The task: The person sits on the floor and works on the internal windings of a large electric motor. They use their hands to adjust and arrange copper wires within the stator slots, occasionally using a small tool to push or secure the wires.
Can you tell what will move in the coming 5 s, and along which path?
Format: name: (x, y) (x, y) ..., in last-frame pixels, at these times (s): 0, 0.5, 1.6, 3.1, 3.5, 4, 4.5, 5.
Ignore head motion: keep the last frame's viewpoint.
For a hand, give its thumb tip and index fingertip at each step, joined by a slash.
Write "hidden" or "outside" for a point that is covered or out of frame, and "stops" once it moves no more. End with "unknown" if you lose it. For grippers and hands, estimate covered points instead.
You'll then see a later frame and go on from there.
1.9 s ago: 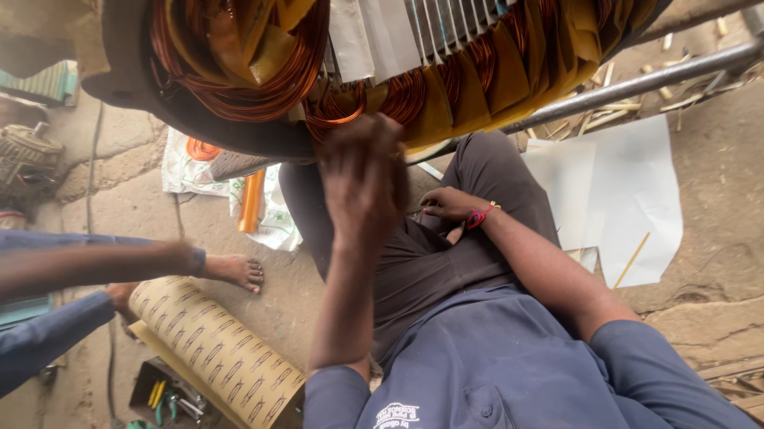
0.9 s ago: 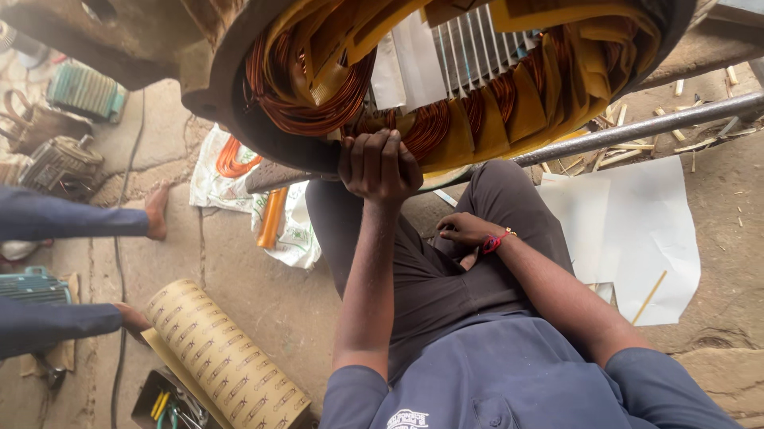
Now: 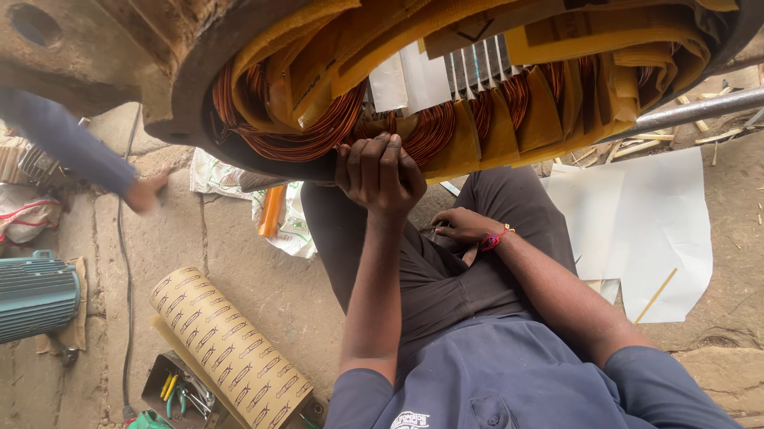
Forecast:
copper wire coil: (375, 129) (378, 125) (390, 145) (414, 152) (410, 154) (411, 146) (400, 132) (383, 129)
left hand: (396, 149)/(395, 137) (406, 145)/(401, 130) (410, 67)/(413, 41) (429, 45)/(439, 18) (425, 50)/(435, 25) (422, 59)/(434, 35) (441, 66)/(452, 41) (437, 90)/(437, 95)
right hand: (436, 231)/(433, 223) (436, 228)/(433, 222) (461, 212)/(456, 208) (461, 219)/(457, 215) (461, 221)/(457, 216) (464, 210)/(459, 205) (463, 206)/(459, 201) (463, 202)/(460, 198)

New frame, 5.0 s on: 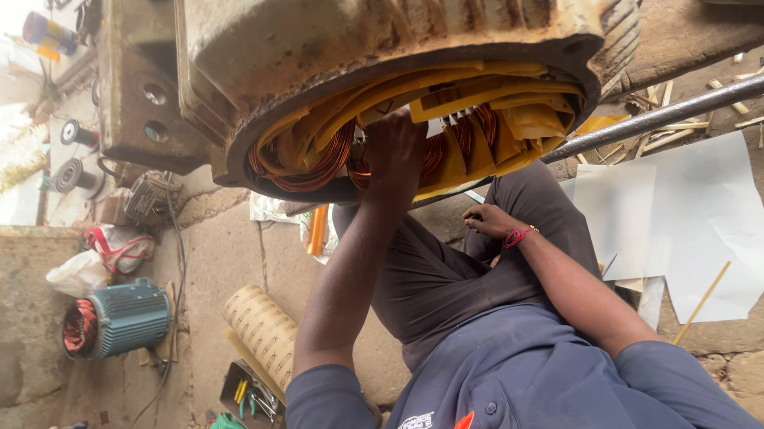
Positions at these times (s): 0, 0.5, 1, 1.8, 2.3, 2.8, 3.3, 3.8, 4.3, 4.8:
copper wire coil: (362, 170) (359, 166) (361, 166) hidden hidden (376, 165) (362, 170) (383, 157) (375, 170) (379, 159)
left hand: (406, 132)/(406, 137) (400, 143)/(399, 153) (396, 148)/(393, 158) (406, 182)/(399, 184) (411, 186)/(399, 177) (387, 167)/(385, 165) (385, 169)/(379, 167) (384, 166)/(378, 165) (389, 162)/(385, 176) (385, 165)/(379, 164)
right hand: (465, 222)/(464, 217) (465, 220)/(464, 217) (467, 221)/(466, 219) (470, 224)/(469, 222) (471, 216)/(470, 209) (418, 199)/(417, 167) (397, 191)/(397, 163) (403, 185)/(405, 153) (403, 179)/(401, 156) (399, 191)/(398, 161)

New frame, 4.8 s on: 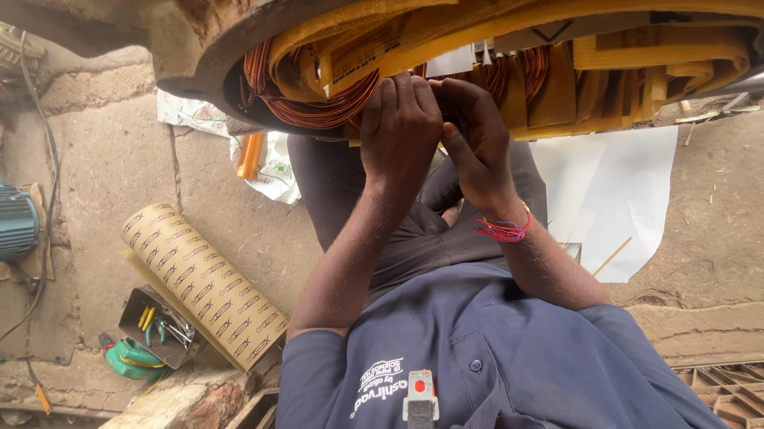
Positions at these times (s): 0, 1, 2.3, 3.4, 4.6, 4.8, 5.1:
copper wire coil: (415, 76) hidden hidden (409, 96) (433, 90) stops
left hand: (414, 86)/(407, 83) (410, 96)/(407, 98) (415, 98)/(414, 105) (416, 94)/(407, 91) (417, 94)/(410, 97) (419, 97)/(410, 92) (418, 104)/(409, 98)

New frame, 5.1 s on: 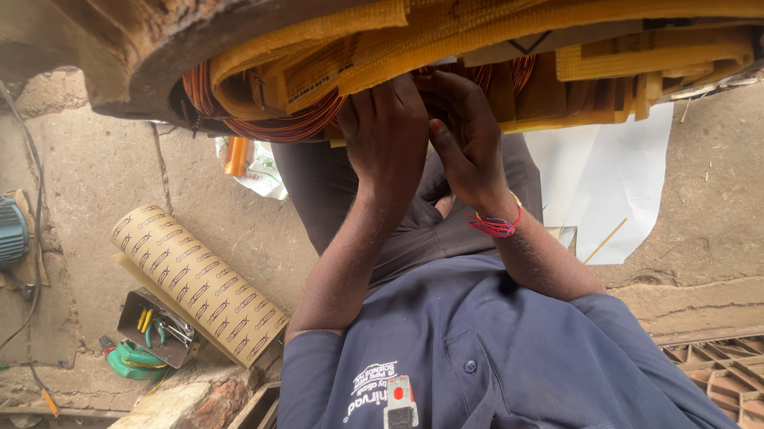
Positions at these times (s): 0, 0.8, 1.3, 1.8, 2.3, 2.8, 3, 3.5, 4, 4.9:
left hand: (398, 89)/(389, 83) (410, 95)/(395, 86) (398, 102)/(398, 116) (426, 112)/(417, 119) (415, 104)/(412, 109) (406, 94)/(400, 102) (408, 101)/(403, 106) (406, 106)/(407, 116) (405, 104)/(406, 112) (407, 103)/(406, 122)
right hand: (430, 122)/(435, 74) (433, 117)/(438, 73) (431, 120)/(432, 78) (450, 120)/(435, 111) (442, 118)/(427, 107) (436, 110)/(424, 102) (436, 111)/(422, 112) (434, 109)/(426, 83) (432, 110)/(430, 86) (430, 109)/(427, 95)

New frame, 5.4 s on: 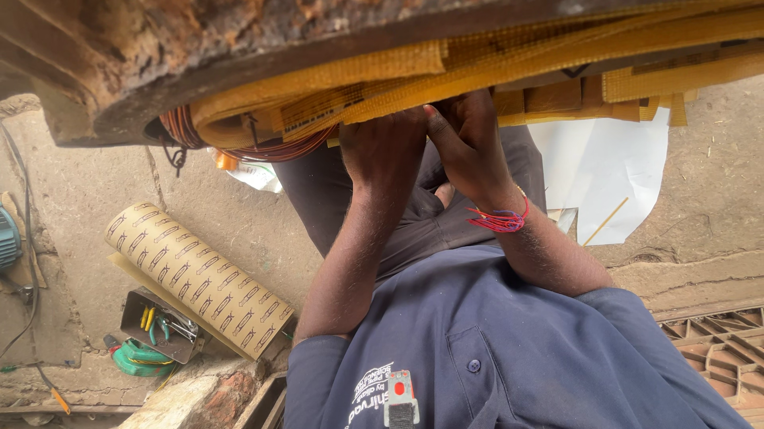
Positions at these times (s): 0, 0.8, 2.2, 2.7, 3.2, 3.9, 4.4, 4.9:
copper wire coil: hidden hidden hidden hidden hidden (378, 104) (377, 88) (381, 85)
left hand: (400, 106)/(400, 123) (401, 103)/(396, 118) (388, 133)/(391, 141) (389, 126)/(392, 141) (398, 117)/(394, 117) (399, 124)/(381, 99) (396, 116)/(384, 83) (396, 116)/(384, 83)
right hand: (426, 111)/(429, 80) (426, 110)/(429, 84) (418, 139)/(409, 116) (410, 134)/(405, 110) (409, 128)/(405, 86) (413, 133)/(404, 91) (415, 135)/(405, 86) (415, 136)/(408, 86)

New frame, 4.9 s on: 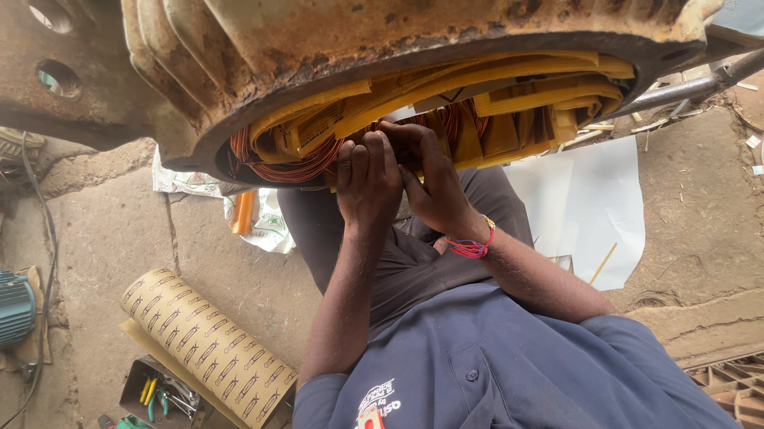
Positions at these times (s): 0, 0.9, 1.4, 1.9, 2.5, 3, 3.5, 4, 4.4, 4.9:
left hand: (386, 155)/(375, 129) (392, 155)/(379, 132) (390, 158)/(376, 135) (387, 156)/(372, 132) (385, 162)/(375, 138) (383, 165)/(376, 146) (391, 162)/(373, 135) (450, 180)/(397, 150) (446, 176)/(394, 137) (448, 166)/(396, 125)
right hand: (402, 166)/(392, 126) (407, 172)/(405, 130) (404, 169)/(405, 133) (403, 166)/(401, 139) (402, 182)/(391, 142) (388, 176)/(380, 142) (383, 170)/(377, 135) (379, 180)/(375, 149) (378, 168)/(379, 146) (383, 170)/(382, 137)

